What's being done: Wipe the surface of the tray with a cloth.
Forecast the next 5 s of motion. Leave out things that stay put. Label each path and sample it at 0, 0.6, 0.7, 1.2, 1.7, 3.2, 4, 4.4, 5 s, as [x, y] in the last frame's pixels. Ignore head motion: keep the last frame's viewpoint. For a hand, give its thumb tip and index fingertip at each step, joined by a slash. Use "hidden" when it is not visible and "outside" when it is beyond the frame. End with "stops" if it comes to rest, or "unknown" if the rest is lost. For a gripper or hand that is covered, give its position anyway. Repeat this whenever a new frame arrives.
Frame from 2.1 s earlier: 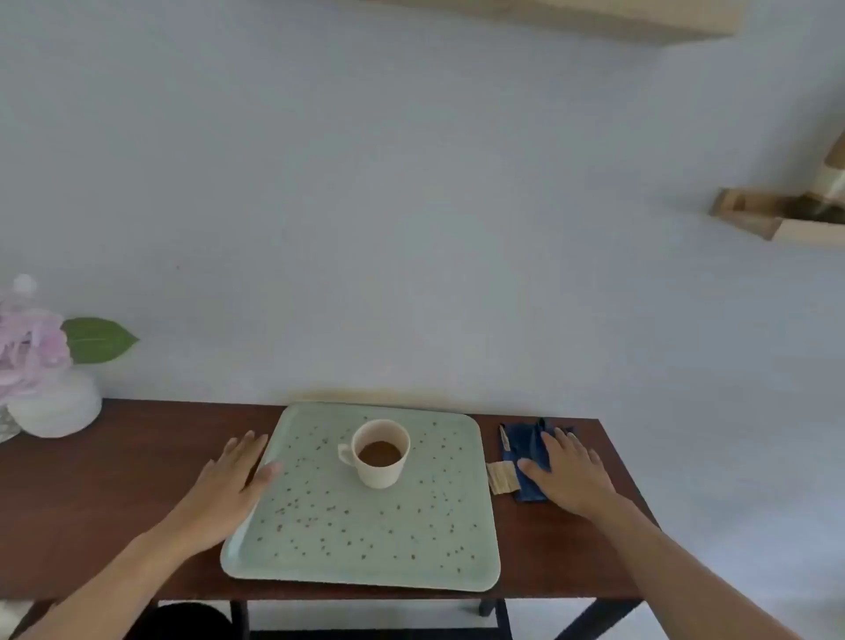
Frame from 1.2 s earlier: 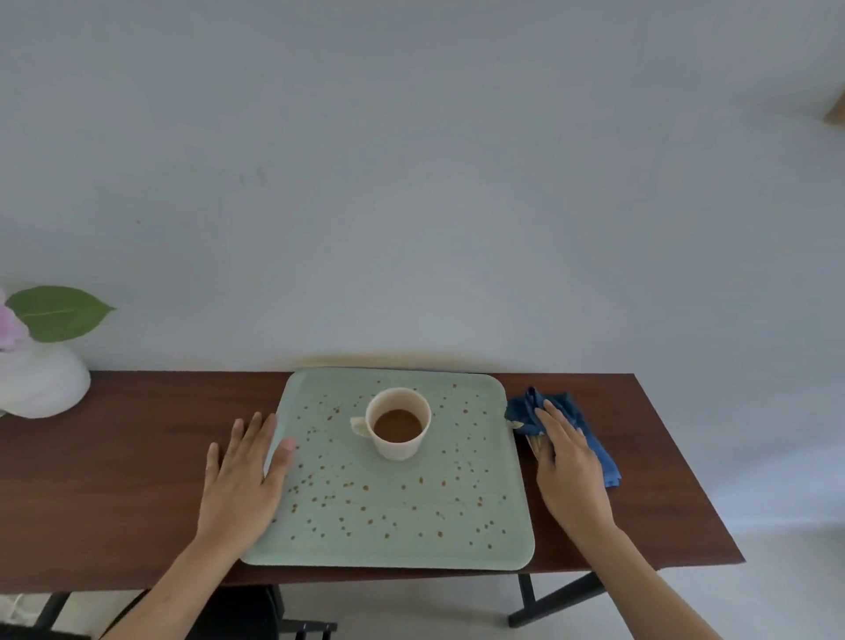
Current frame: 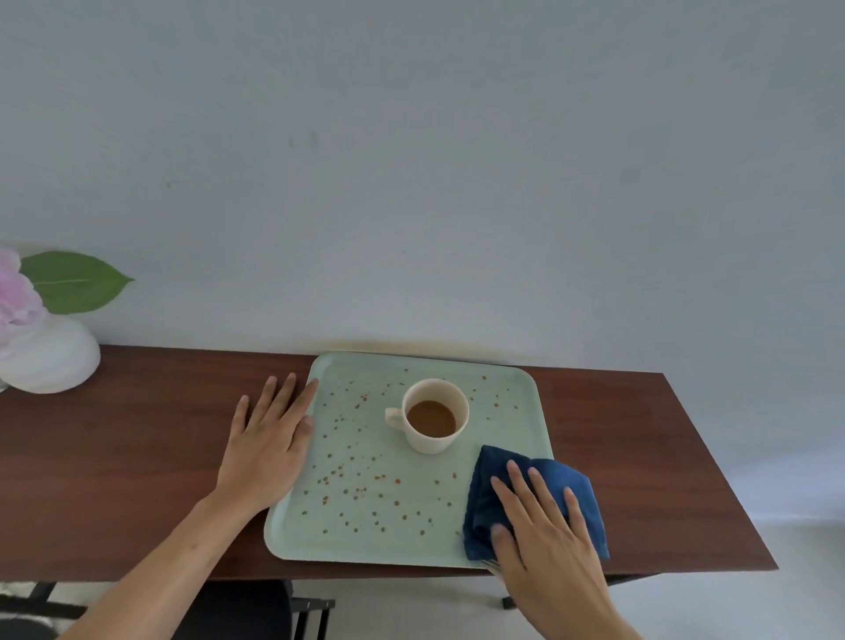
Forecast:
blue cloth with tag: [533, 508] [523, 431] [520, 423] [526, 448] [535, 482] [541, 480] [554, 497] [552, 466] [536, 446]
right hand: [494, 531]/[492, 493] [489, 422]/[495, 390] [487, 412]/[493, 383] [494, 451]/[493, 411] [501, 480]/[504, 442] [521, 492]/[513, 445] [539, 523]/[530, 461] [534, 481]/[529, 438] [523, 462]/[512, 423]

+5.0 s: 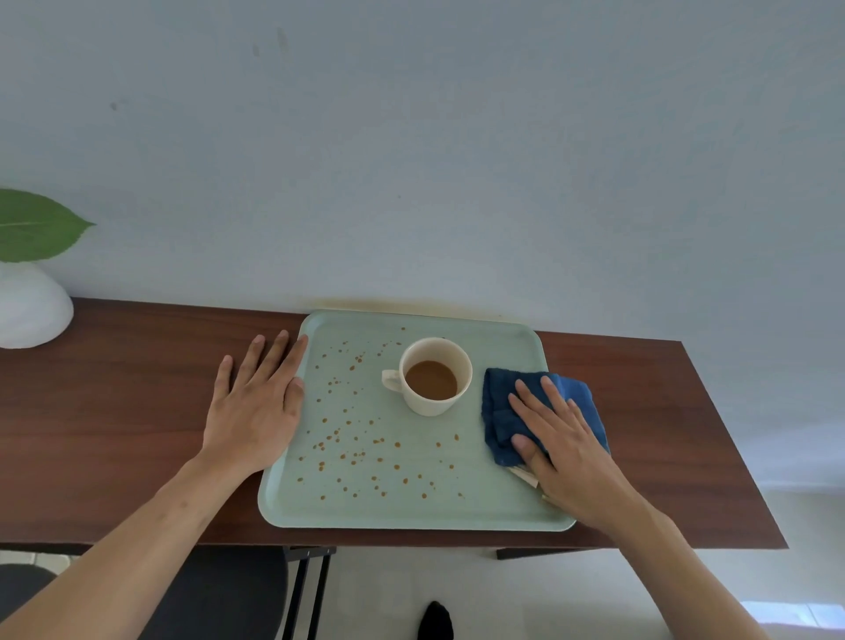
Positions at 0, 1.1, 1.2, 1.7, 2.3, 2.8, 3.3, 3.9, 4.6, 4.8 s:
blue cloth with tag: [540, 417] [521, 384] [517, 371] [513, 406] [522, 448] [513, 366] [519, 417] [521, 431] [509, 367] [512, 374]
right hand: [526, 435]/[515, 391] [484, 390]/[489, 351] [482, 377]/[487, 340] [478, 417]/[478, 374] [483, 458]/[484, 409] [475, 372]/[481, 334] [483, 431]/[485, 385] [482, 444]/[486, 400] [473, 372]/[477, 337] [475, 386]/[480, 346]

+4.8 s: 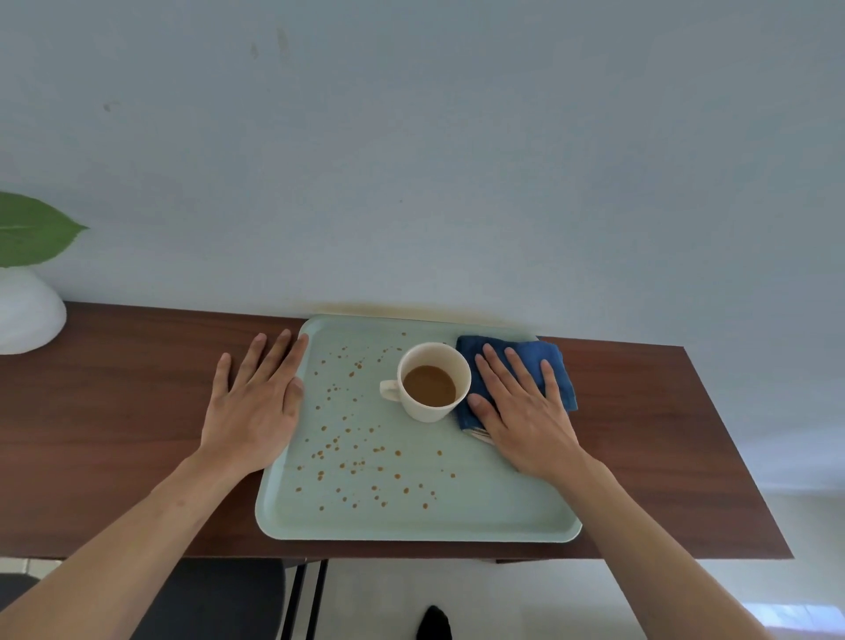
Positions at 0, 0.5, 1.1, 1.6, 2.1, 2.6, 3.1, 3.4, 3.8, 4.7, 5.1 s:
blue cloth with tag: [515, 381] [535, 472] [531, 423] [523, 370] [532, 427] [539, 485] [536, 493] [501, 495] [443, 495] [488, 502] [395, 497]
right hand: [478, 393]/[482, 352] [508, 493]/[504, 441] [510, 432]/[505, 391] [495, 377]/[496, 341] [507, 441]/[503, 394] [509, 508]/[505, 456] [515, 509]/[492, 462] [470, 512]/[448, 462] [410, 517]/[393, 462] [459, 536]/[439, 479] [355, 534]/[340, 477]

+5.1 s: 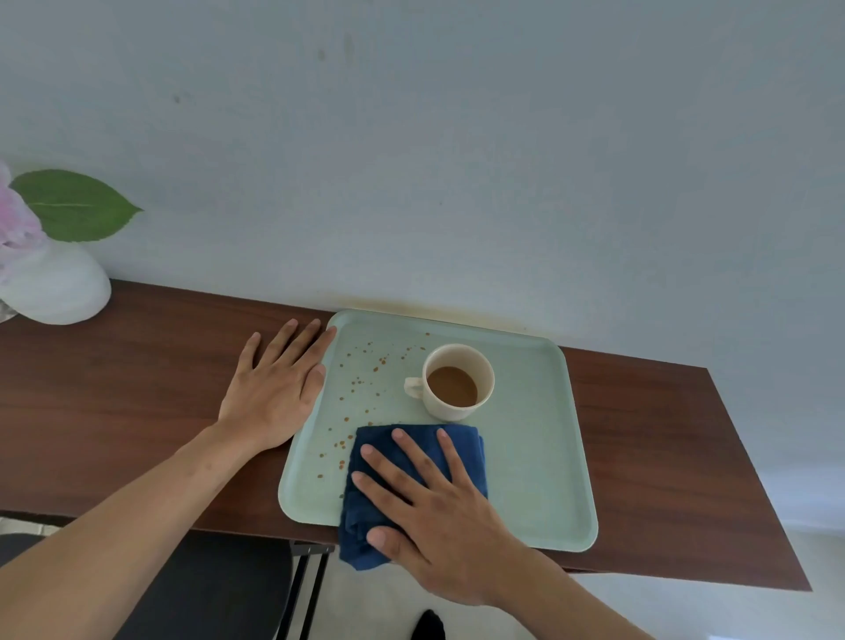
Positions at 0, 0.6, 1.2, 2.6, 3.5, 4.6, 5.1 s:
blue cloth with tag: [413, 492] [471, 504] [525, 511] [461, 490] [410, 494] [482, 498] [528, 502]
right hand: [373, 524]/[360, 468] [446, 543]/[426, 487] [494, 559]/[474, 510] [436, 530]/[420, 482] [375, 551]/[359, 491] [456, 552]/[439, 491] [498, 567]/[480, 497]

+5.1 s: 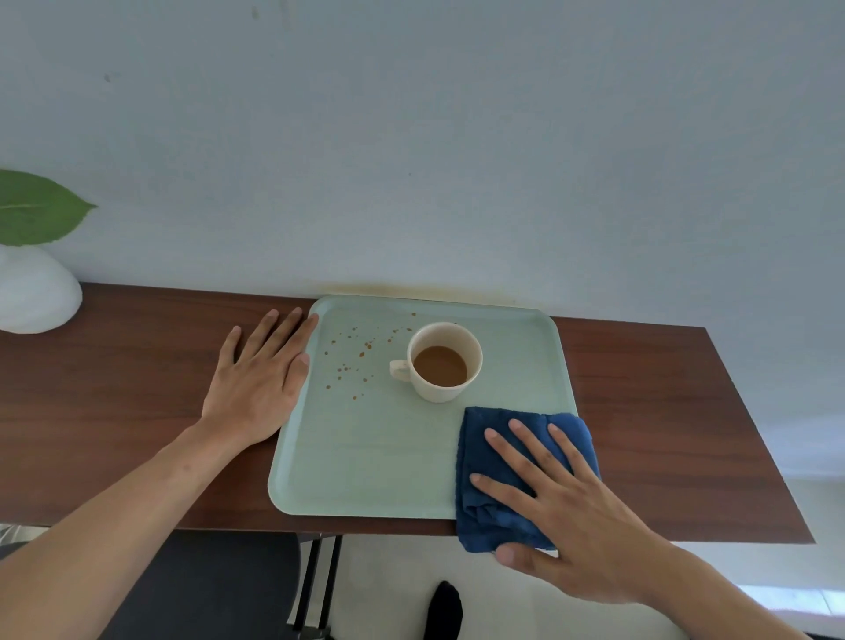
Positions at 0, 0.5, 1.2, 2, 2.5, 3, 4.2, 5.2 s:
blue cloth with tag: [524, 478] [387, 475] [454, 483] [444, 479] [343, 471] [340, 477] [336, 462] [349, 358]
left hand: [297, 351]/[308, 314] [298, 351]/[308, 312] [297, 352]/[309, 315] [299, 351]/[311, 313] [296, 352]/[307, 312] [298, 352]/[301, 317] [378, 465]/[363, 419] [387, 356]/[378, 314]
right hand: [497, 544]/[476, 475] [355, 552]/[338, 476] [434, 556]/[409, 483] [423, 522]/[396, 471] [316, 510]/[296, 467] [366, 506]/[364, 439] [542, 407]/[552, 367] [544, 401]/[550, 365]

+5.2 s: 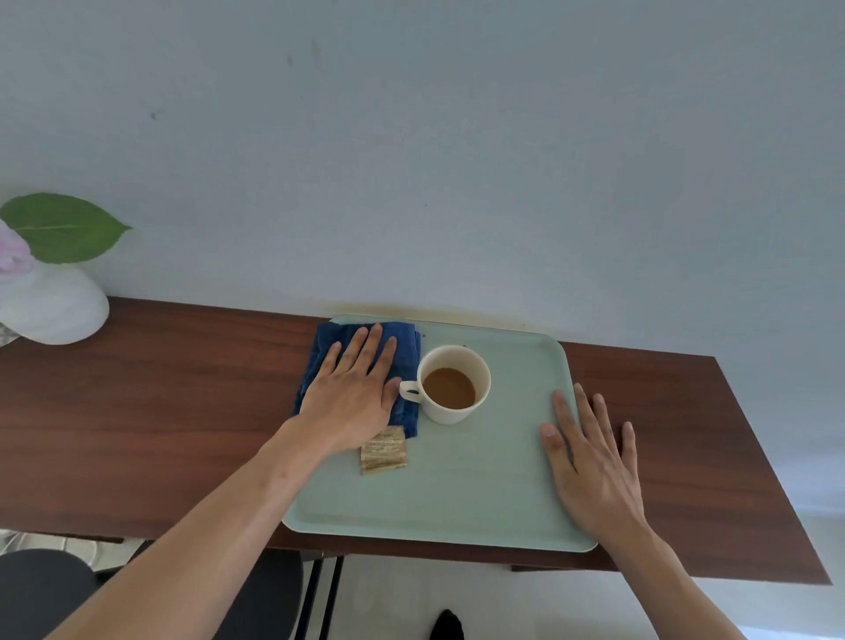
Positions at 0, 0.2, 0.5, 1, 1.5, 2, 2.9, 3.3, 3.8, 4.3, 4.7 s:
blue cloth with tag: [360, 377] [359, 388] [348, 442] [346, 465] [356, 378] [349, 433] [344, 407] [358, 375] [372, 366] [406, 362] [434, 361]
white mug of coffee: [452, 384] [452, 384] [452, 384] [452, 384] [452, 384] [452, 384] [452, 384] [452, 384] [452, 384] [474, 396] [484, 408]
left hand: [397, 376]/[390, 335] [396, 390]/[391, 345] [388, 446]/[384, 391] [394, 470]/[375, 424] [397, 379]/[386, 336] [395, 437]/[389, 383] [388, 407]/[380, 357] [383, 385]/[404, 347] [398, 381]/[430, 350] [427, 377]/[461, 352] [449, 378]/[484, 355]

